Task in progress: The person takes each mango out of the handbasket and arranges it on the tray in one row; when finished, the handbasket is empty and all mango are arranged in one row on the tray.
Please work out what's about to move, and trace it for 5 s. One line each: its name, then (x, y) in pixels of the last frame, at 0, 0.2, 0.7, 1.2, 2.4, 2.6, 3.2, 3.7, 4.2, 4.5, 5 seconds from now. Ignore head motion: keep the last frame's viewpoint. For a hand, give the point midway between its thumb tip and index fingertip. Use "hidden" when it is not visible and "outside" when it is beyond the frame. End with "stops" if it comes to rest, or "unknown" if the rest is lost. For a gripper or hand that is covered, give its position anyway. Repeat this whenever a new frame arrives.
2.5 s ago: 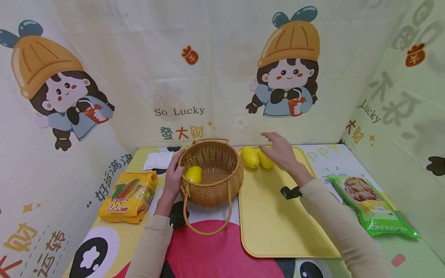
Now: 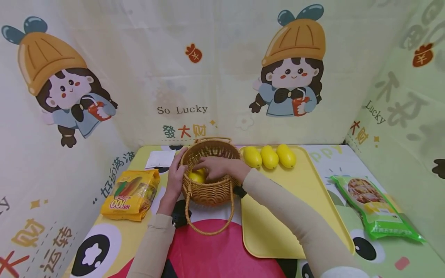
yellow mango: (197, 177) (198, 177) (202, 180) (203, 182) (205, 162) (208, 160) (224, 141) (241, 134) (269, 132) (283, 133) (297, 140)
right hand: (197, 177) (199, 176) (202, 180) (201, 184) (206, 163) (208, 159) (223, 139) (241, 131) (270, 129) (285, 129) (299, 136)

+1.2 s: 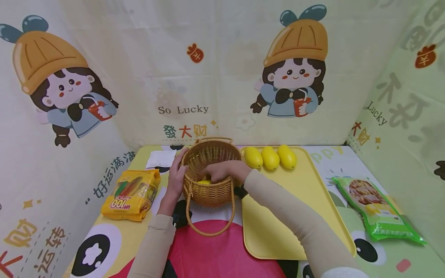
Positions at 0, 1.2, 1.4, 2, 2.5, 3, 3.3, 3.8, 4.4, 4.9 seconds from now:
yellow mango: (204, 182) (206, 163) (209, 160) (225, 142) (243, 135) (271, 133) (284, 134) (298, 141) (304, 149) (304, 157)
right hand: (202, 184) (207, 164) (210, 160) (224, 140) (243, 132) (272, 130) (287, 129) (301, 136) (308, 146) (309, 151)

